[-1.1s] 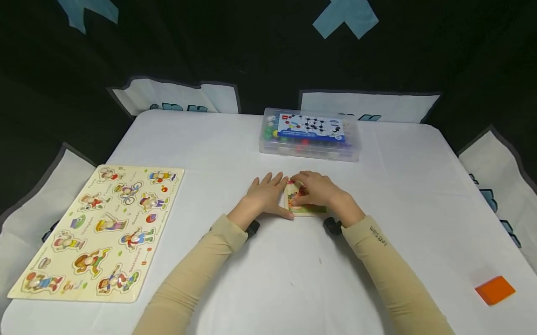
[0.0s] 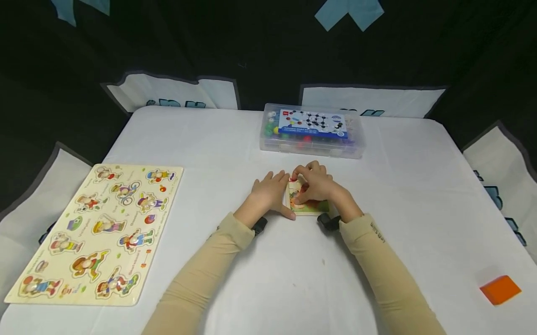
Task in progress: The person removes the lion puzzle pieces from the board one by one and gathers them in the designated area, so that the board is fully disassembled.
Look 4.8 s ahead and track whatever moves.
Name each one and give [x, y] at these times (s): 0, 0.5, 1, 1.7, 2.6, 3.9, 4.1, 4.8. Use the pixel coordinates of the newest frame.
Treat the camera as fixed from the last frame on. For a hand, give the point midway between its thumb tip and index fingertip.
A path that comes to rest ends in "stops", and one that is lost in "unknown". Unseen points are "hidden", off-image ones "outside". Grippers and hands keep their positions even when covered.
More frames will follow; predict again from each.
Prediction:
cream puzzle piece with pink mark: [295, 185] [295, 182] [296, 180] [332, 177] hidden [347, 180] stops
right hand: [287, 189] [287, 188] [288, 183] [324, 178] [324, 178] [300, 183] stops

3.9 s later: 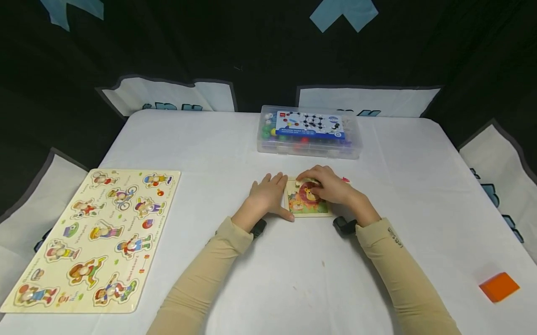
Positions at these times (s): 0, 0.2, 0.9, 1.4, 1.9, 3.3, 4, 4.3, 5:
puzzle piece with top of red mane: [307, 185] [307, 185] [308, 185] [308, 185] [309, 185] [345, 179] [368, 183] hidden hidden
right hand: [298, 185] [297, 183] [299, 182] [298, 183] [296, 184] [335, 181] [357, 180] [328, 180] [312, 182]

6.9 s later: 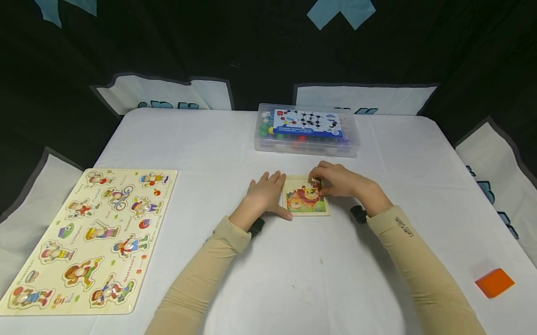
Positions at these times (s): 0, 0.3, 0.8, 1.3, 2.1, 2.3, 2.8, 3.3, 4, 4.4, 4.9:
corner puzzle piece with dark green leaf: [316, 183] [317, 186] [323, 184] [366, 182] [394, 189] stops
puzzle piece with lion tail and mane edge: [294, 195] [294, 195] [294, 195] [294, 195] [294, 195] [294, 195] [294, 195] [294, 195] [296, 193] [308, 194] [344, 202]
right hand: [307, 187] [308, 188] [317, 181] [359, 178] [384, 186] [374, 179] [302, 189] [293, 197] [291, 194] [308, 194] [340, 201]

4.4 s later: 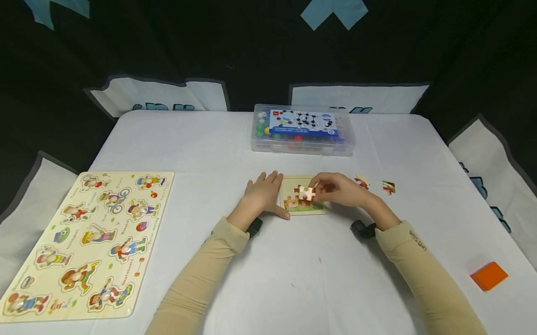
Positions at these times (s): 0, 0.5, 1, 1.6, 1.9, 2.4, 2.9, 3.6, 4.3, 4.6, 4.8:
puzzle piece with lion tail and mane edge: [305, 194] [340, 200] stops
puzzle piece with lion face: [305, 194] [305, 194] [305, 194] [306, 192] [306, 193] [305, 192] [307, 191] [362, 199] [363, 203] stops
right hand: [305, 194] [337, 200] [333, 193] [297, 192] [297, 193] [295, 192] [301, 191] [354, 200] [343, 196] [313, 192] [309, 195]

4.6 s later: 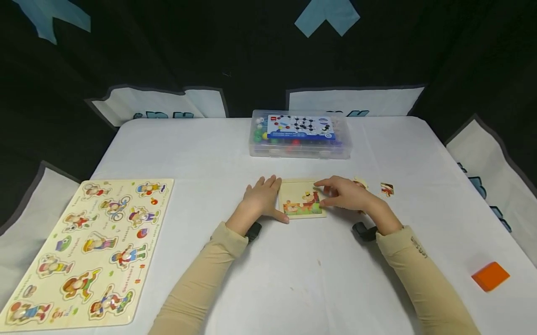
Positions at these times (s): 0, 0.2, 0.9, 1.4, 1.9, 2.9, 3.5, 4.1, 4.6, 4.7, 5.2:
puzzle piece with red mane side and cream edge: [313, 197] [312, 197] [312, 198] [311, 197] [318, 197] [383, 205] stops
right hand: [311, 195] [307, 198] [309, 198] [306, 201] [315, 201] [378, 208] [322, 199] [284, 208] [285, 206] [285, 205] [293, 203]

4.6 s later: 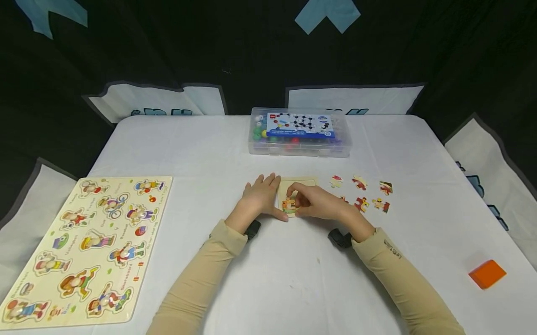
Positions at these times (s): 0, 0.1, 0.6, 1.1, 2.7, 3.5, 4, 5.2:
corner puzzle piece with orange cub: [289, 206] [289, 205] [295, 204] [325, 207] [339, 224] stops
puzzle piece with lion legs on grass: [302, 207] [302, 207] [302, 207] [302, 207] [302, 206] [303, 205] [311, 203] [368, 227]
right hand: [284, 204] [284, 204] [292, 201] [324, 208] [298, 208] [300, 203] [309, 200] [331, 207]

